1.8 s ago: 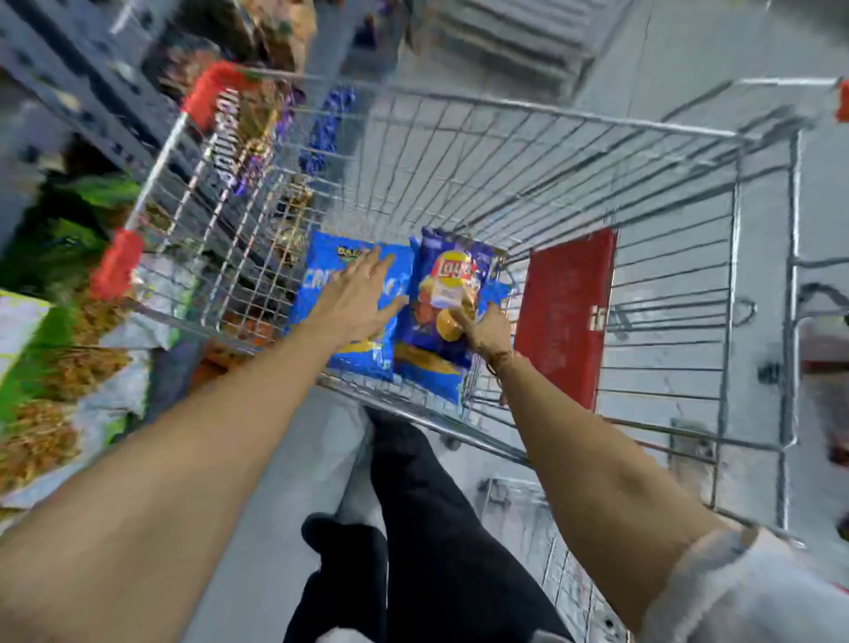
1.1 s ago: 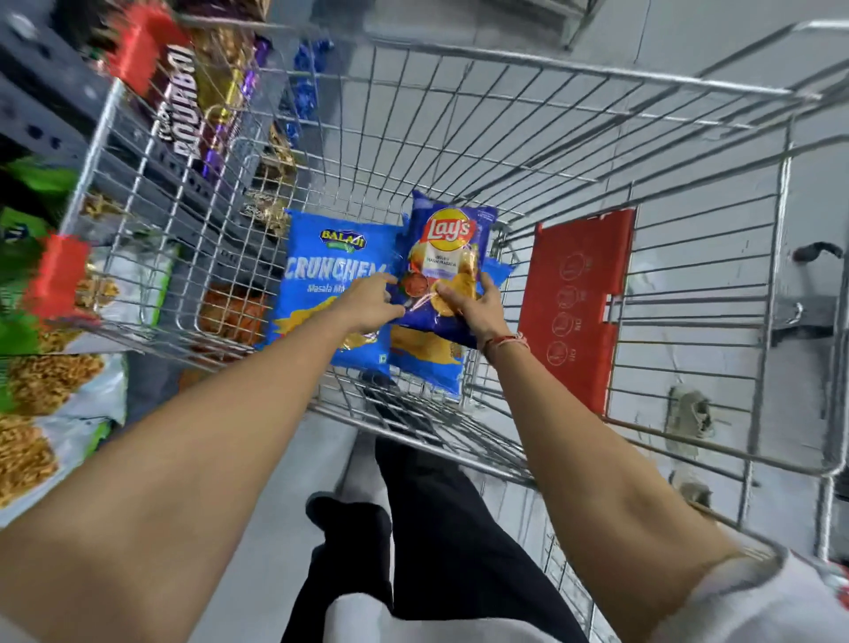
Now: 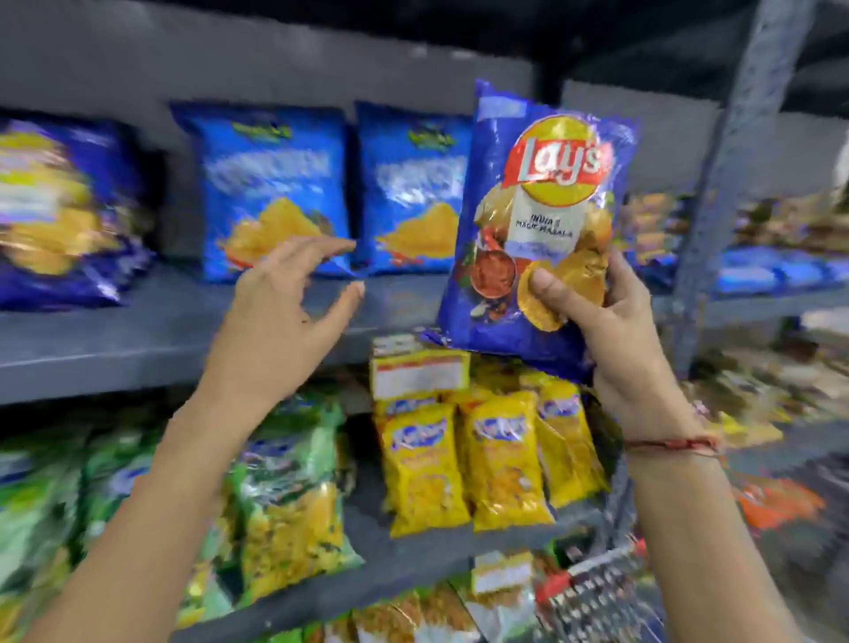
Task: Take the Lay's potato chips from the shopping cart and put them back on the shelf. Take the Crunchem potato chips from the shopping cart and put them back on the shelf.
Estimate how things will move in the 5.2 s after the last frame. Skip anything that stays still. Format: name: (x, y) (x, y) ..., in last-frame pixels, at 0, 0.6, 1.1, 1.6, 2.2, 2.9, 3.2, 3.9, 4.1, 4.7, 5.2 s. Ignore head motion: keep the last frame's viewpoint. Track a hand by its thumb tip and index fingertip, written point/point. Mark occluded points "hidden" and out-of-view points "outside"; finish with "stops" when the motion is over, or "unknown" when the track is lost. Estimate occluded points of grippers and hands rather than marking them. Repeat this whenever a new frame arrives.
dark blue Lay's chips bag: (537, 232) outside outside outside hidden hidden hidden hidden hidden hidden (19, 187)
blue Balaji Crunchem chips bag: outside outside outside outside outside outside outside outside outside (695, 309) (468, 195)
left hand: (360, 286)/(355, 251) outside outside outside (523, 492)/(526, 473) outside outside outside outside/(704, 632) (650, 329)/(631, 305) (447, 207)/(426, 195)
right hand: (536, 278)/(551, 247) (66, 198)/(118, 162) outside/(60, 205) (1, 245)/(91, 205) (585, 477)/(601, 461) outside outside outside outside (722, 372)/(757, 337) (503, 190)/(517, 189)

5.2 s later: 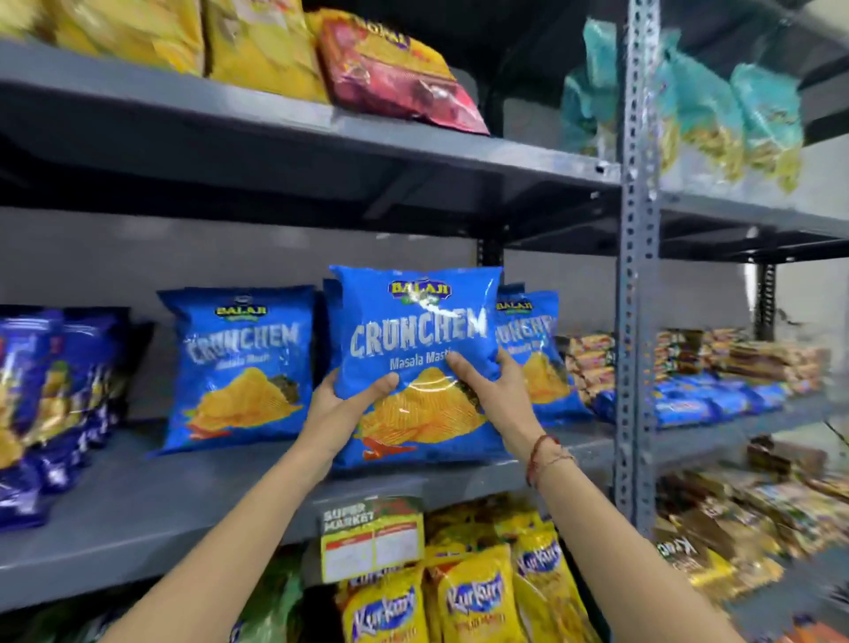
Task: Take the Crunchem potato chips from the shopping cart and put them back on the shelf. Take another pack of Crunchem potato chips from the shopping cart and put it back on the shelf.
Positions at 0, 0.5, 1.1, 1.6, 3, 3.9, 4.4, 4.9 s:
blue Balaji Crunchem chips bag: (417, 366) (397, 370) stops
blue Balaji Crunchem chips bag: outside outside outside outside outside (607, 459) (279, 344) (233, 391)
left hand: (396, 381)/(380, 367) (385, 381)/(357, 371) (572, 563)/(560, 514) outside outside (572, 491)/(535, 451) (226, 374)/(211, 350) (190, 401)/(181, 394)
right hand: (446, 361)/(461, 355) (421, 360)/(443, 351) (614, 527)/(630, 506) outside outside (640, 458)/(646, 454) (299, 325)/(327, 328) (244, 354)/(300, 360)

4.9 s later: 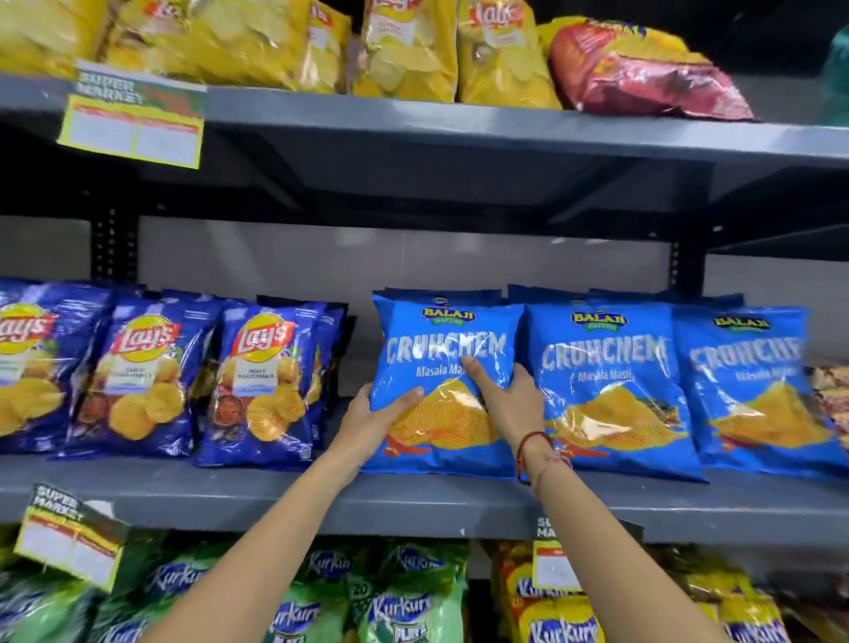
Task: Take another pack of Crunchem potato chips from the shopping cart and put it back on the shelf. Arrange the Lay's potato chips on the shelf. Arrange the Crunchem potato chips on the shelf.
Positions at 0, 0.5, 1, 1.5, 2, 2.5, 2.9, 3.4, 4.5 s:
blue Balaji Crunchem chips bag: (444, 384) (440, 381) (444, 382) (444, 382) (444, 382) (444, 382) (444, 382) (440, 383) (432, 369)
left hand: (421, 389)/(401, 381) (400, 387)/(360, 356) (216, 470)/(200, 411) (201, 451)/(197, 430) (209, 445)/(192, 396) (229, 438)/(209, 372) (227, 399)/(193, 343) (412, 341)/(403, 358) (413, 365)/(394, 347)
right hand: (464, 352)/(497, 363) (465, 359)/(519, 338) (263, 460)/(304, 421) (256, 447)/(290, 411) (260, 400)/(291, 408) (268, 418)/(293, 404) (315, 393)/(340, 367) (464, 354)/(506, 349) (456, 368)/(492, 347)

